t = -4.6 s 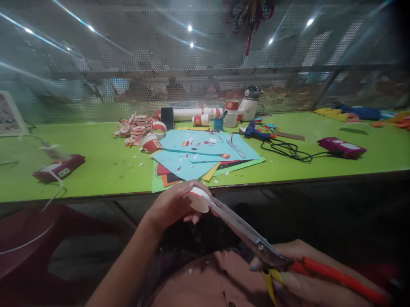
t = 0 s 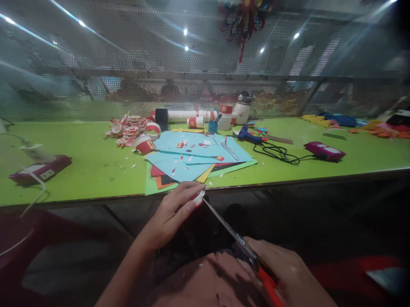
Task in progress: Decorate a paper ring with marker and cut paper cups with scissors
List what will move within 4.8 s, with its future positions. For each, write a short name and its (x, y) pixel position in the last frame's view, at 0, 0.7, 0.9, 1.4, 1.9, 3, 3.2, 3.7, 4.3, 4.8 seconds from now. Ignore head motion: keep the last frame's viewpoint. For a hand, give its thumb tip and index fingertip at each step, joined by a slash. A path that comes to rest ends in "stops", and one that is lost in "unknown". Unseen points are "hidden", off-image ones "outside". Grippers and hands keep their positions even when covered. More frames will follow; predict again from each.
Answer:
large scissors with red and yellow handles: (250, 254) (262, 253) (258, 257) (233, 199) (234, 199) (247, 265) (246, 262) (243, 247) stops
red and white paper cup base ring: (199, 199) (192, 203) (194, 203) (212, 211) (209, 209) (196, 207) (199, 204) (196, 195) stops
left hand: (194, 203)/(208, 189) (185, 204)/(200, 193) (186, 202)/(202, 192) (211, 220)/(226, 211) (203, 213)/(218, 196) (199, 218)/(204, 190) (203, 219)/(203, 188) (198, 207)/(197, 180) stops
right hand: (248, 271)/(240, 261) (255, 266)/(248, 270) (252, 275)/(237, 259) (221, 204)/(216, 192) (223, 210)/(218, 198) (238, 271)/(228, 255) (241, 267)/(233, 245) (252, 262)/(238, 234) (258, 264)/(241, 232) (260, 264)/(240, 231)

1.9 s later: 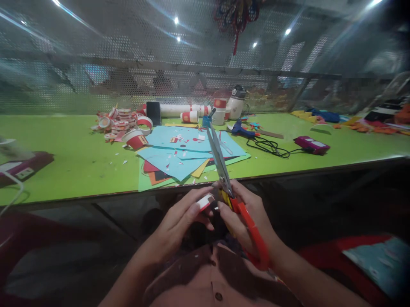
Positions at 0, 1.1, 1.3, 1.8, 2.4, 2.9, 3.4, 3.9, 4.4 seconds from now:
large scissors with red and yellow handles: (229, 192) (242, 253) (240, 250) (237, 237) (237, 238) (237, 235) (237, 237) (239, 239) (240, 242)
red and white paper cup base ring: (205, 203) (192, 201) (195, 198) (191, 189) stops
left hand: (199, 207)/(214, 189) (194, 212)/(199, 184) (199, 212)/(199, 182) (193, 201)/(192, 174) stops
right hand: (218, 202)/(213, 192) (233, 260)/(223, 245) (235, 255)/(228, 235) (246, 250)/(233, 225) (252, 252)/(236, 223) (253, 251)/(235, 222) (253, 254)/(234, 224) (247, 252)/(234, 224) (244, 254)/(233, 226)

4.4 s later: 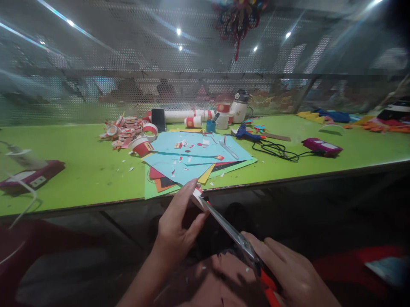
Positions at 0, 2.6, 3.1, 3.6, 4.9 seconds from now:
large scissors with red and yellow handles: (251, 254) hidden hidden hidden (263, 267)
red and white paper cup base ring: (199, 199) (196, 213) (196, 213) (193, 216) (193, 216)
left hand: (201, 211)/(198, 184) (191, 229)/(208, 197) (192, 228)/(206, 199) (189, 230)/(204, 202) (190, 226)/(206, 205)

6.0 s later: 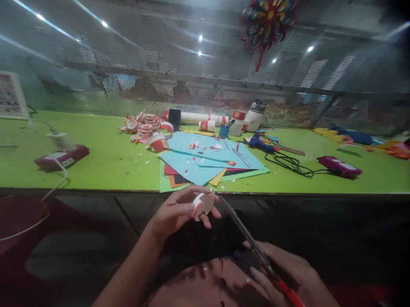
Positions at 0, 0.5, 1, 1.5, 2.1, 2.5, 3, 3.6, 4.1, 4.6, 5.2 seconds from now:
large scissors with red and yellow handles: (263, 260) (258, 265) (265, 222) (251, 133) (225, 119) (226, 125) (218, 135) (223, 137) (215, 145) (230, 133) (212, 155)
red and white paper cup base ring: (203, 205) (203, 206) (205, 183) (211, 145) (206, 134) (206, 138) (206, 151) (197, 142) (198, 136) (182, 126) (186, 117)
left hand: (196, 208)/(211, 193) (207, 212)/(215, 196) (200, 182)/(209, 173) (205, 134)/(220, 138) (205, 125)/(212, 129) (207, 135)/(209, 134) (207, 142)/(215, 150) (195, 131)/(204, 137) (196, 130)/(203, 130) (180, 122)/(184, 121) (186, 112)/(190, 111)
right hand: (252, 273)/(238, 252) (257, 284)/(241, 253) (255, 234)/(246, 222) (241, 145)/(235, 144) (218, 125)/(217, 130) (219, 132)/(219, 132) (210, 143)/(212, 135) (214, 138)/(217, 138) (214, 151)/(215, 145) (228, 137)/(231, 133) (216, 161)/(213, 155)

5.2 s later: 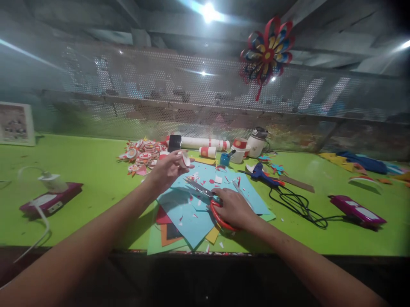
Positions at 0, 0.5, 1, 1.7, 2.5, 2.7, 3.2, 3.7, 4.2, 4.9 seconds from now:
large scissors with red and yellow handles: (211, 197) (201, 203) (205, 204) stops
red and white paper cup base ring: (184, 159) (197, 170) (204, 179) (206, 183) stops
left hand: (183, 156)/(188, 152) (198, 169)/(200, 164) (208, 187)/(210, 170) (210, 193)/(211, 174) (207, 191)/(204, 176) (206, 190)/(205, 175) (206, 191)/(204, 173) stops
right hand: (215, 204)/(212, 194) (206, 212)/(205, 204) (215, 179)/(212, 184) (211, 186)/(214, 190) (210, 184)/(211, 191) (210, 188)/(211, 191) (211, 187)/(209, 190) (212, 184)/(207, 186) stops

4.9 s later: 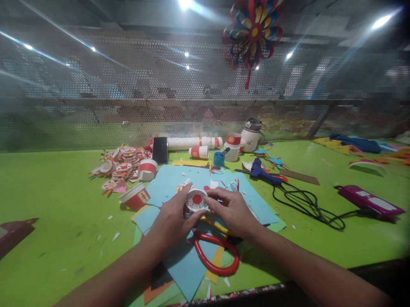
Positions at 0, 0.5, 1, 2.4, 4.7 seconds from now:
red and white paper cup base ring: (197, 201) (198, 199) (197, 197) (197, 196) (214, 219)
left hand: (201, 210)/(193, 185) (199, 208)/(194, 184) (200, 208)/(195, 183) (199, 209)/(194, 181) (221, 217)/(250, 206)

